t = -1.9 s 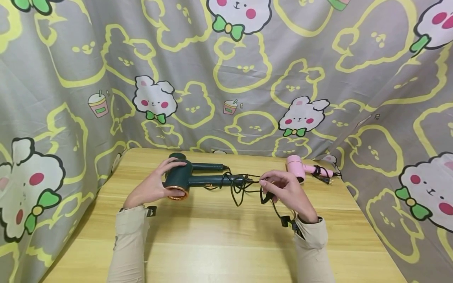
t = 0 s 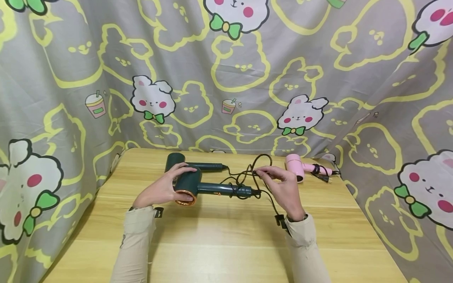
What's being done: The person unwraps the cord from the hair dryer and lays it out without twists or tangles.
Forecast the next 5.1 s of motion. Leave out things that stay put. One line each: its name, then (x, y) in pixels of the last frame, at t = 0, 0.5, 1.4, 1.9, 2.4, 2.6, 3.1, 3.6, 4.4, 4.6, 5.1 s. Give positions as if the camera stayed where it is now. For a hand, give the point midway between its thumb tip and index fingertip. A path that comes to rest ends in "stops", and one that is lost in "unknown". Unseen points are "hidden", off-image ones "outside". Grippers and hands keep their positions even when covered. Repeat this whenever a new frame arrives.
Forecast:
dark green hair dryer with copper ring: (195, 187) (192, 182) (187, 174) (187, 173) (188, 175) (189, 177) (194, 184) (196, 185) (192, 181) (189, 178) (185, 172)
left hand: (194, 186) (190, 181) (183, 175) (183, 174) (184, 177) (185, 178) (191, 183) (194, 185) (189, 180) (186, 177) (182, 172)
right hand: (258, 173) (259, 187) (267, 215) (258, 203) (244, 197) (245, 195) (254, 178) (264, 164) (262, 174) (258, 182) (252, 191)

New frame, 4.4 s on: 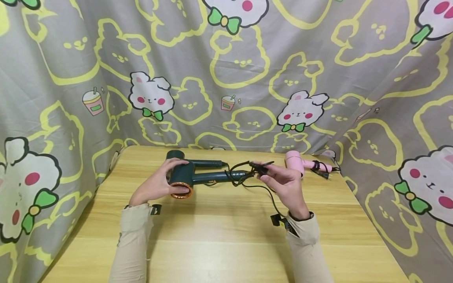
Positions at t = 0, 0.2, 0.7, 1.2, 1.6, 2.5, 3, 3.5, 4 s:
dark green hair dryer with copper ring: (191, 178) (188, 176) (184, 170) (187, 168) (189, 168) (200, 189) (199, 191) (191, 179) (190, 171)
left hand: (188, 178) (185, 175) (181, 170) (182, 169) (183, 170) (198, 187) (198, 189) (188, 178) (186, 172)
right hand: (261, 172) (258, 180) (252, 189) (239, 193) (235, 190) (260, 163) (272, 159) (277, 163) (244, 186)

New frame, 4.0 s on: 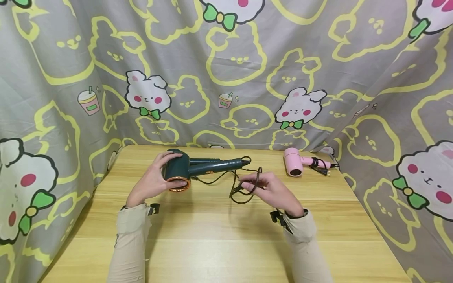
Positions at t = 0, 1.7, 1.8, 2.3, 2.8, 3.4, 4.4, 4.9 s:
dark green hair dryer with copper ring: (187, 170) (174, 185) (175, 186) (177, 189) (179, 189) (176, 190) (177, 191) (173, 189)
left hand: (184, 171) (168, 182) (169, 184) (170, 187) (173, 188) (170, 187) (170, 185) (223, 155)
right hand: (241, 184) (314, 214) (311, 222) (251, 229) (246, 201) (256, 195) (283, 177) (334, 163)

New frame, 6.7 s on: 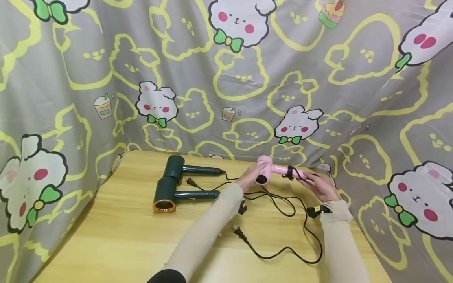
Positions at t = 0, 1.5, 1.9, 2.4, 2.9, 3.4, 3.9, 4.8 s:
pink hair dryer: (270, 169) (215, 178) (211, 182) (208, 182) (210, 185) (213, 190) (212, 188) (201, 179)
left hand: (269, 165) (209, 180) (213, 188) (210, 190) (211, 194) (215, 198) (214, 196) (201, 187)
right hand: (305, 176) (250, 178) (246, 180) (252, 173) (239, 189) (253, 184) (257, 178) (238, 191)

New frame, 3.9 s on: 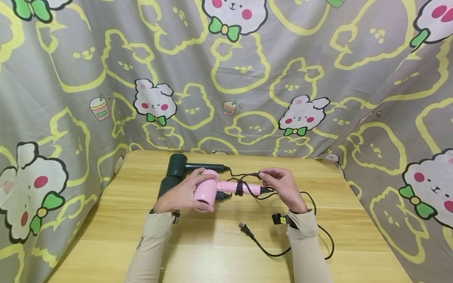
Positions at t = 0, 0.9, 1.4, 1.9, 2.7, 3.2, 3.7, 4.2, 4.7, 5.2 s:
pink hair dryer: (214, 188) (201, 179) (200, 178) (201, 179) (210, 185) (210, 186) (205, 183) (202, 181) stops
left hand: (216, 196) (203, 187) (200, 186) (201, 187) (210, 195) (210, 195) (206, 191) (202, 188) stops
right hand: (260, 175) (240, 189) (233, 202) (237, 204) (263, 179) (268, 171) (263, 173) (247, 192) (236, 213) (234, 217)

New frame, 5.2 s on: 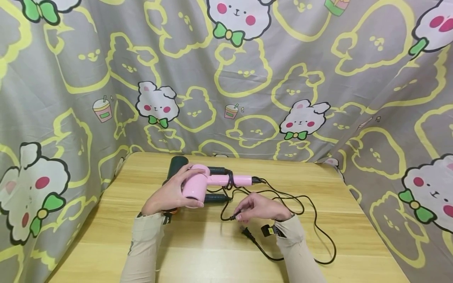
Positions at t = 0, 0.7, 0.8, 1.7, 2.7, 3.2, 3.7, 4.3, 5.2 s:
pink hair dryer: (205, 182) (208, 185) (209, 186) (208, 187) (207, 185) (205, 184) (202, 182) (205, 184) (216, 194)
left hand: (205, 190) (208, 194) (209, 194) (210, 195) (207, 192) (205, 191) (202, 189) (206, 192) (217, 202)
right hand: (236, 220) (254, 195) (258, 191) (273, 172) (265, 183) (254, 204) (251, 207) (258, 199) (275, 170)

